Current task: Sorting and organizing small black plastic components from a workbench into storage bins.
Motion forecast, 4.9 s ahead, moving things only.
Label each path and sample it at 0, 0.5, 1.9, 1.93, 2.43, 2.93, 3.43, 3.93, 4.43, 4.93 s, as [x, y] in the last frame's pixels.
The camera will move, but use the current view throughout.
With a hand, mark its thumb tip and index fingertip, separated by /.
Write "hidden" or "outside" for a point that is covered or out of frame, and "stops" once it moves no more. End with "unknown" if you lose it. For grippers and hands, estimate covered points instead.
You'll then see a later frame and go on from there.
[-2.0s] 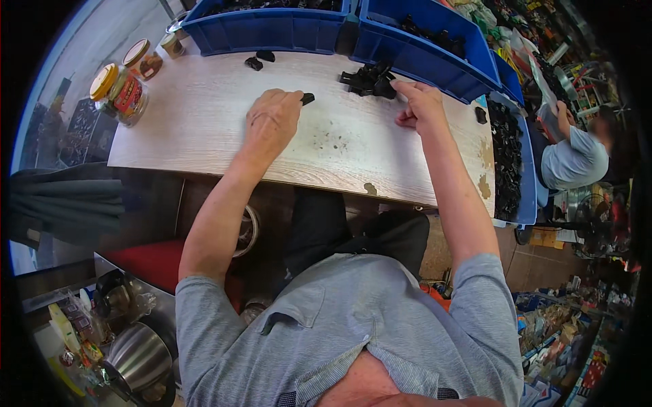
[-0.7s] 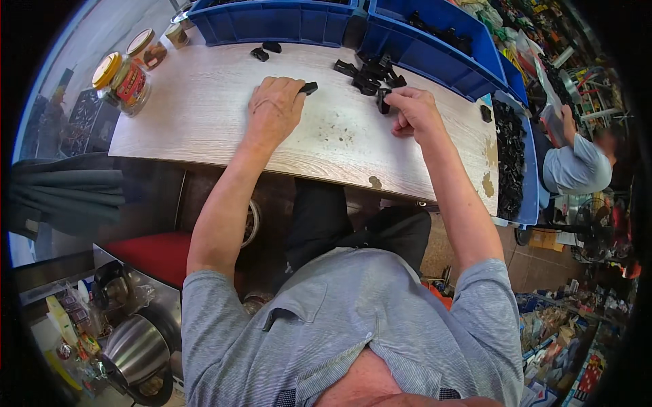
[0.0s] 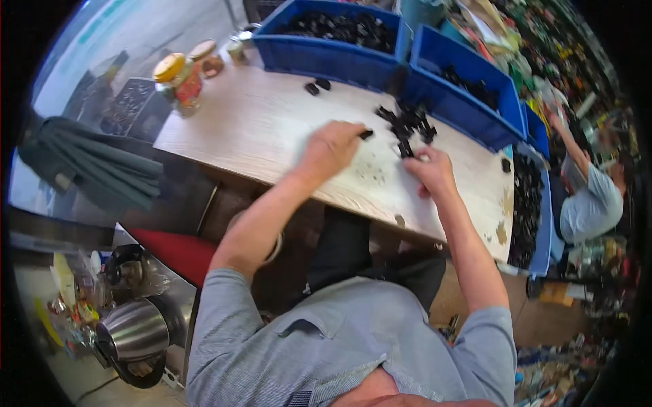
small black plastic part: [366, 134] [404, 158] [400, 162] [401, 161] [440, 163] hidden hidden hidden hidden hidden
black plastic clip piece: [405, 151] [404, 163] [403, 164] [404, 163] [442, 166] hidden hidden hidden hidden hidden
small black plastic part: [312, 90] [312, 90] [312, 90] [312, 90] [311, 91] [327, 107] [364, 132] [386, 132] [397, 144] [401, 152]
black plastic clip piece: hidden hidden [428, 134] [428, 134] [428, 134] [428, 134] [428, 135] [427, 144] [408, 148] [406, 153]
left hand: [357, 139]/[362, 127] [396, 156]/[403, 152] [385, 165]/[399, 159] [386, 165]/[399, 158] [305, 90]/[313, 80] [323, 106]/[327, 98] [355, 136]/[357, 133] [380, 136]/[381, 126] [395, 149]/[400, 137] [391, 154]/[401, 147]
right hand: [405, 162]/[413, 158] [402, 169]/[408, 164] [396, 170]/[400, 161] [396, 170]/[400, 160] [444, 171]/[447, 170] [484, 159]/[482, 162] [428, 133]/[431, 140] [428, 148]/[427, 151] [401, 156]/[409, 162] [400, 160]/[402, 149]

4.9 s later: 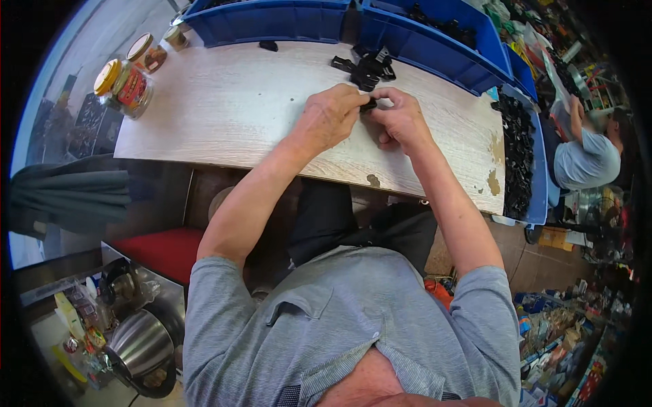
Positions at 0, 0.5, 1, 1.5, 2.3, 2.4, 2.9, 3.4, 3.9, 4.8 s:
small black plastic part: [367, 104] [365, 106] [366, 105] [368, 107] [387, 104] [413, 97] hidden hidden hidden hidden
black plastic clip piece: [371, 104] [370, 105] [370, 104] [370, 107] [391, 106] [416, 99] hidden hidden hidden hidden
small black plastic part: [268, 46] [268, 46] [268, 46] [268, 46] [270, 47] [270, 47] [277, 57] [308, 70] [372, 98] [381, 115]
black plastic clip piece: hidden hidden hidden hidden hidden hidden [386, 73] [386, 73] [386, 110] [386, 119]
left hand: [355, 107]/[365, 98] [353, 105]/[364, 97] [352, 105]/[364, 97] [350, 111]/[365, 101] [267, 52]/[274, 36] [263, 48]/[268, 36] [273, 55]/[268, 53] [302, 78]/[304, 65] [360, 102]/[366, 88] [369, 92]/[361, 59]
right hand: [367, 113]/[369, 100] [363, 114]/[368, 103] [363, 114]/[368, 103] [361, 115]/[366, 104] [389, 112]/[395, 110] [418, 106]/[422, 106] [437, 92]/[443, 91] [384, 80]/[392, 75] [391, 118]/[393, 110] [386, 128]/[390, 121]

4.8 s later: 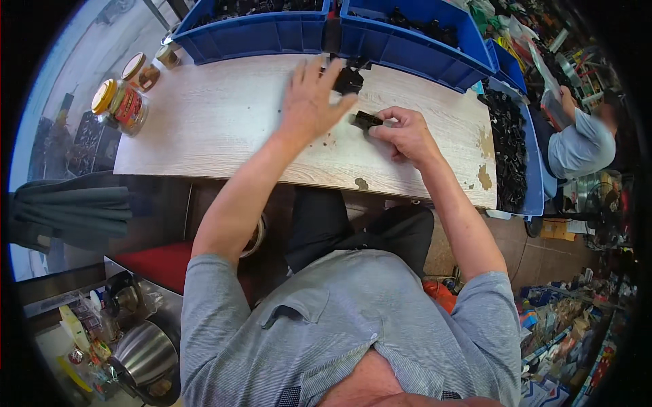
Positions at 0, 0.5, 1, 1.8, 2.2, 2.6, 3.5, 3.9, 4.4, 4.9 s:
small black plastic part: [366, 120] [425, 130] hidden hidden hidden hidden hidden hidden hidden hidden
black plastic clip piece: [371, 123] [427, 130] hidden hidden hidden hidden hidden hidden hidden hidden
left hand: [352, 99]/[342, 66] [390, 104]/[384, 75] [409, 114]/[406, 80] [398, 110]/[393, 81] [399, 109]/[396, 81] [398, 107]/[393, 79] [392, 110]/[389, 83] [389, 107]/[387, 81] [392, 105]/[389, 80] [393, 101]/[388, 78]
right hand: [372, 132]/[375, 125] [431, 128]/[435, 128] [499, 124]/[506, 126] [484, 111]/[488, 118] [525, 149]/[525, 152] [487, 151]/[496, 145] [498, 148]/[508, 148] [495, 138]/[508, 144] [485, 155]/[492, 148] [504, 170]/[515, 169]

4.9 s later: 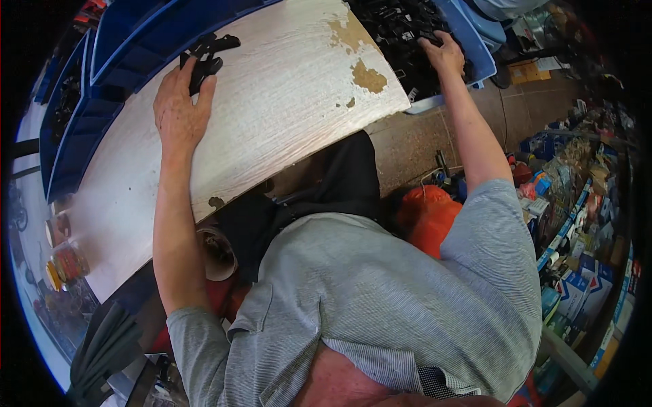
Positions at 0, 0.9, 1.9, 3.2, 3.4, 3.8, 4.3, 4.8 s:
light blue bin of black parts: [420, 39] [420, 39] [420, 39] [415, 42] [417, 39] [416, 29] [411, 29] [406, 21]
right hand: [421, 40]/[436, 32] [440, 53]/[441, 53] [447, 57]/[449, 54] [441, 77]/[437, 87] [425, 77]/[424, 85] [417, 83]/[418, 87] [417, 84]/[415, 91] [423, 90]/[420, 97]

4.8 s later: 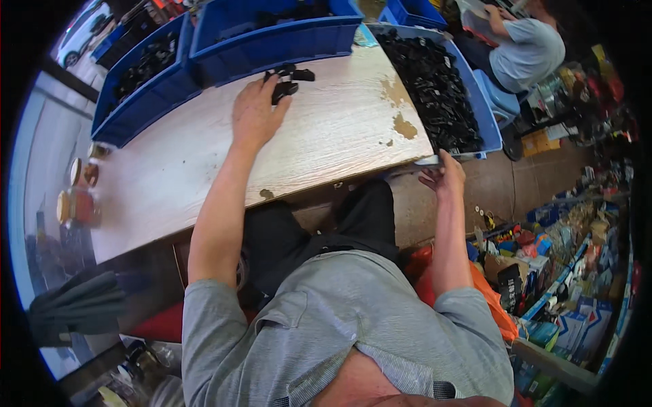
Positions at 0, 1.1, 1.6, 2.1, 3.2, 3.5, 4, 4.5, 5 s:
handful of black plastic parts: hidden hidden hidden hidden [160, 45] [135, 46] [127, 103] [158, 124] [143, 121]
left hand: [287, 97]/[273, 76] [153, 73]/[134, 61] [190, 48]/[179, 28] [175, 57]/[167, 42] [171, 49]/[164, 38] [151, 47]/[140, 39] [148, 105]/[131, 97] [187, 125]/[169, 110] [151, 81]/[135, 68]
right hand: [442, 151]/[440, 157] [281, 110]/[280, 107] [229, 129]/[222, 125] [230, 117]/[225, 116] [229, 117]/[223, 117] stops

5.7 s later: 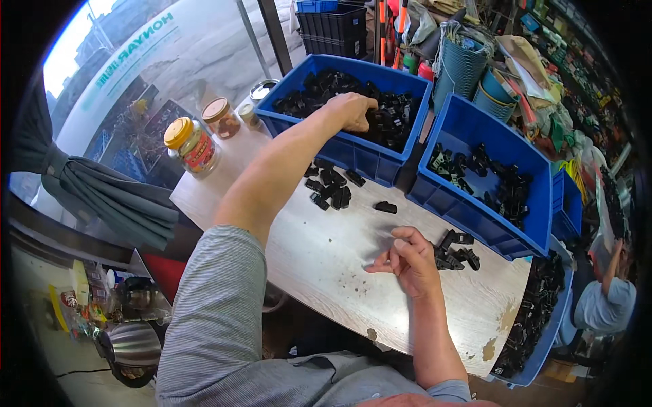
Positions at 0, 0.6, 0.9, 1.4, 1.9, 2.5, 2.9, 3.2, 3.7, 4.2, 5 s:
handful of black plastic parts: hidden [365, 104] [348, 76] [320, 166] [329, 172] stops
handful of black plastic parts: hidden hidden hidden hidden hidden hidden hidden [395, 125] [391, 111] [327, 115] [348, 184]
left hand: [359, 126]/[371, 108] [364, 113]/[368, 103] [357, 85]/[357, 71] [329, 166]/[330, 153] [344, 172]/[342, 157] [398, 143]/[413, 107] [392, 137]/[405, 112] [388, 134]/[400, 113] [392, 123]/[395, 104] [338, 122]/[327, 98] [328, 142]/[320, 121]

